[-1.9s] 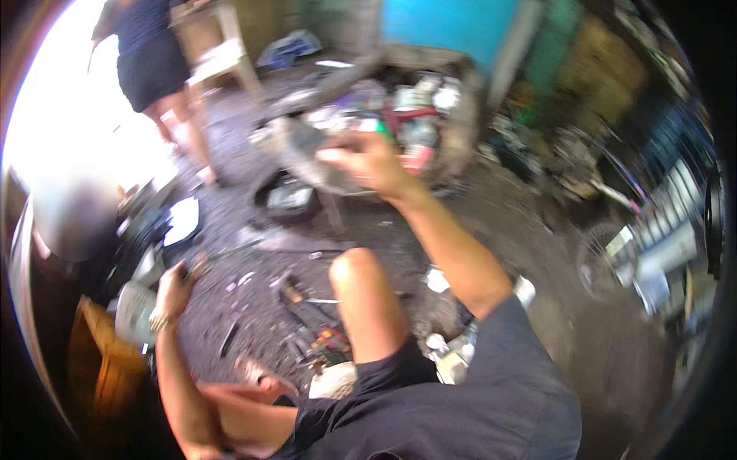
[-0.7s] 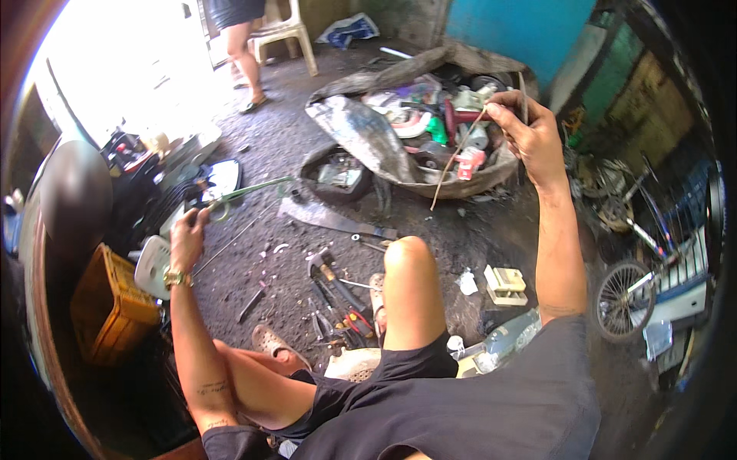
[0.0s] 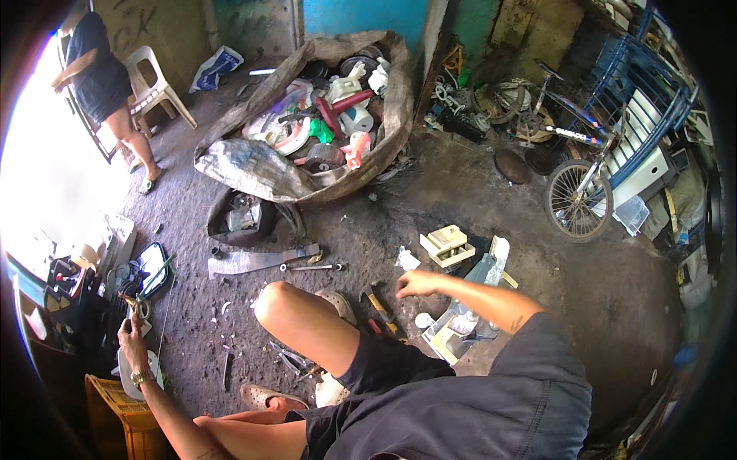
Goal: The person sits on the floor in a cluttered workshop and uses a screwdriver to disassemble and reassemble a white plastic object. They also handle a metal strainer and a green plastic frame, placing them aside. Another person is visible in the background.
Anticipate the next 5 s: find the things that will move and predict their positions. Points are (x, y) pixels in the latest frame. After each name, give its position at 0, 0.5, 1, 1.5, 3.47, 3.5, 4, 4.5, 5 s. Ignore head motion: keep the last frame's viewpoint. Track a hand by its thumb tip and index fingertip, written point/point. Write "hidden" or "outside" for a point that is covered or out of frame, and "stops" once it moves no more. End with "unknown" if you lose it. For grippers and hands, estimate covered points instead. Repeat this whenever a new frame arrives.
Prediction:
green plastic frame with wire: (138, 306) (128, 281) (152, 286) (161, 277) (162, 312) (163, 309) (174, 329) (159, 313) (141, 322)
knife with dark handle: (362, 102) (364, 114) (210, 253) (223, 233) (251, 255) (251, 253) (233, 263) (231, 303) (230, 337)
left hand: (133, 313)/(136, 322) (122, 311)/(132, 320) (148, 315)/(166, 327) (155, 308)/(169, 317) (162, 337)/(176, 343) (163, 338)/(176, 344) (155, 349)/(154, 347) (143, 321)/(153, 320) (116, 308)/(121, 306)
right hand: (396, 298)/(397, 294) (349, 137)/(343, 125) (191, 269)/(190, 274) (200, 256)/(199, 266) (266, 276)/(260, 269) (267, 275)/(261, 269) (241, 290)/(237, 285) (229, 336)/(226, 333) (247, 354)/(245, 349)

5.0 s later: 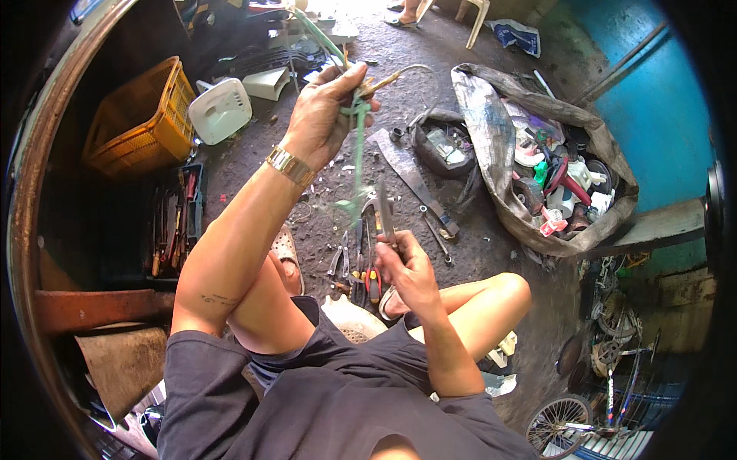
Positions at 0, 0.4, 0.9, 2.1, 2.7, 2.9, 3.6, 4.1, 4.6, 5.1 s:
green plastic frame with wire: (358, 108) (365, 111) (368, 116) (295, 77) outside outside (204, 262) (373, 160) (490, 271) (477, 205)
knife with dark handle: (386, 219) (378, 209) (365, 189) (348, 155) (370, 231) (374, 210) (366, 220) (362, 225) stops
left hand: (359, 68)/(360, 73) (366, 66)/(364, 70) (369, 67)/(373, 86) (271, 41)/(285, 48) (336, 15)/(331, 33) (288, 25)/(290, 35) (212, 273)/(210, 283) (366, 168)/(352, 145) (426, 243)/(485, 167) (420, 148)/(411, 149)
right hand: (380, 246)/(379, 239) (390, 239)/(393, 228) (372, 209)/(379, 205) (355, 184)/(362, 184) (366, 242)/(366, 235) (379, 213)/(379, 205) (370, 247)/(376, 239) (470, 202)/(523, 118) (533, 268)/(544, 270) (521, 271)/(528, 253)

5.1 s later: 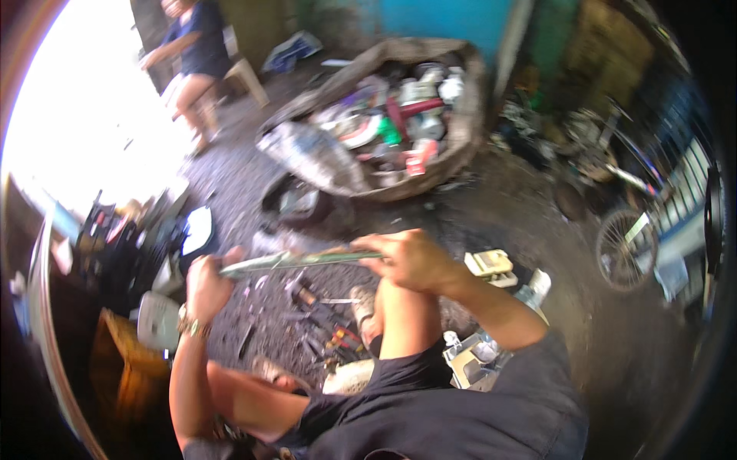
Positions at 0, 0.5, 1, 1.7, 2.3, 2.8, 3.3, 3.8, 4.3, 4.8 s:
green plastic frame with wire: (288, 261) (303, 250) (547, 285) hidden hidden hidden hidden hidden hidden hidden
pink U-shaped plastic handle: (420, 156) (420, 156) (420, 156) (420, 156) (398, 156) (400, 172) (350, 55) (217, 204) (196, 304) (206, 304)
left hand: (230, 265)/(231, 269) (260, 301)/(255, 289) (252, 267)/(254, 258) (217, 290)/(218, 288) (193, 341)/(191, 342) (208, 320)/(202, 317) (215, 308)/(207, 299) (183, 293)/(200, 289) (159, 294)/(178, 290) (177, 309)/(189, 308)
right hand: (365, 264)/(360, 244) (381, 251)/(384, 257) (570, 319)/(563, 319) (446, 316)/(447, 313) (411, 156)/(413, 163) (399, 237)/(408, 229) (372, 141)/(381, 133) (302, 224)/(289, 216) (298, 329)/(271, 308) (308, 287)/(297, 269)

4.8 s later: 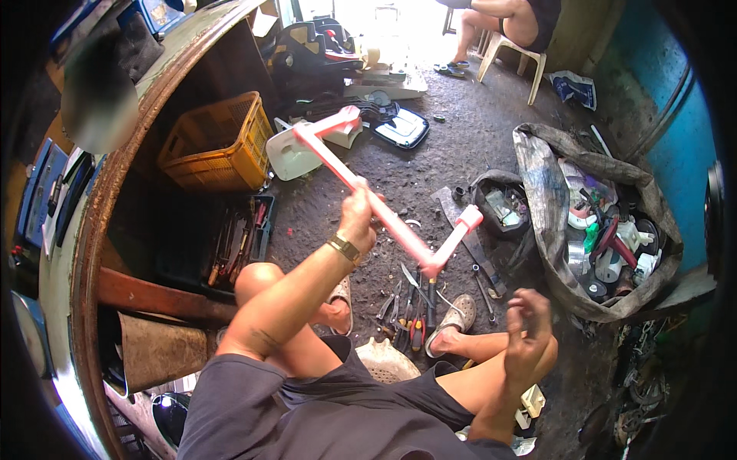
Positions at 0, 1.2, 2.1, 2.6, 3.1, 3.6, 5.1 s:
pink U-shaped plastic handle: (364, 193) (330, 101) stops
perforated metal strainer basket: (578, 258) (573, 254) (532, 183) (474, 201) (484, 215) (460, 218) (483, 238)
left hand: (359, 182)/(370, 193) (379, 213)/(379, 199) (451, 200)/(448, 190) (425, 181)/(421, 171) (451, 225)/(452, 202) (438, 257)/(456, 231) (453, 253)/(474, 236)
right hand: (506, 314)/(517, 296) (566, 261)/(572, 259) (531, 237)/(533, 228) (534, 230)/(513, 201) (519, 256)/(515, 222) (460, 297)/(456, 279) (584, 278)/(572, 247)

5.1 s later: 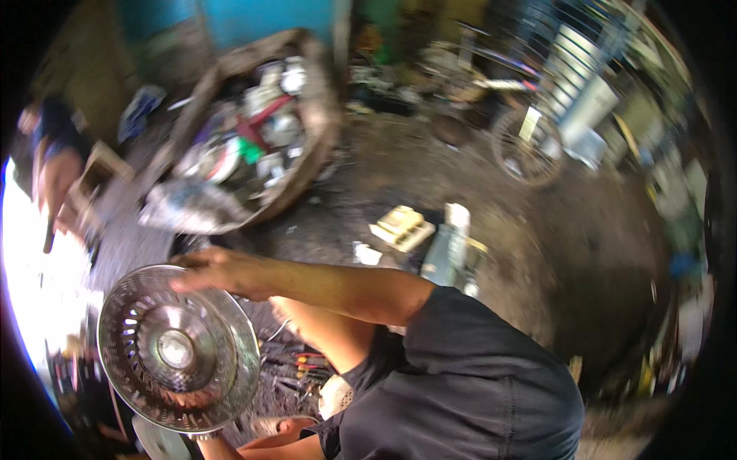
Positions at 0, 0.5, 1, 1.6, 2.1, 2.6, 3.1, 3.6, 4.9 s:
perforated metal strainer basket: (179, 347) (457, 260) hidden hidden hidden hidden hidden hidden hidden
large woven scrap sack: (245, 138) (245, 138) (245, 138) (245, 138) (245, 138) (245, 138) (233, 155) (227, 158) (230, 152)
left hand: (200, 368)/(182, 350) (181, 310)/(174, 306) (194, 285)/(189, 288) (202, 268)/(197, 272) (180, 289)/(177, 293) (169, 371)/(163, 370) (173, 403)/(165, 400) (181, 403)/(172, 399) (170, 371)/(173, 373)
right hand: (179, 283)/(170, 270) (480, 234)/(472, 237) (694, 307)/(689, 299) (412, 219)/(409, 213) (385, 239)/(384, 235) (334, 276)/(332, 277) (211, 222)/(213, 198) (212, 250)/(214, 241) (275, 180)/(285, 169)

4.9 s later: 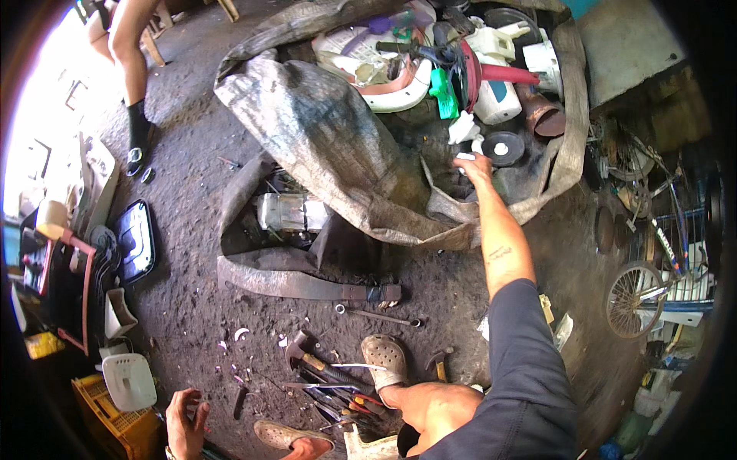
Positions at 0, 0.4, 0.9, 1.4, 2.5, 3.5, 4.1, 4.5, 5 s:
white plastic clamp with jointed arm: (466, 138) (448, 161) hidden outside outside outside outside outside outside
dark metal pliers: hidden hidden (319, 419) (319, 419) (319, 419) (319, 419) (308, 388) (313, 395) hidden
red-handled pliers: (365, 402) (365, 402) (365, 402) (365, 402) (365, 402) (365, 402) (362, 392) (361, 385) (337, 401)
left hand: (199, 407)/(198, 398) (247, 458)/(217, 438) outside outside unknown
right hand: (451, 163)/(465, 154) (454, 249)/(452, 207) outside outside (350, 404)/(354, 390) (332, 417)/(338, 406) (331, 408)/(336, 401) (354, 393)/(366, 376) (354, 410)/(359, 394)

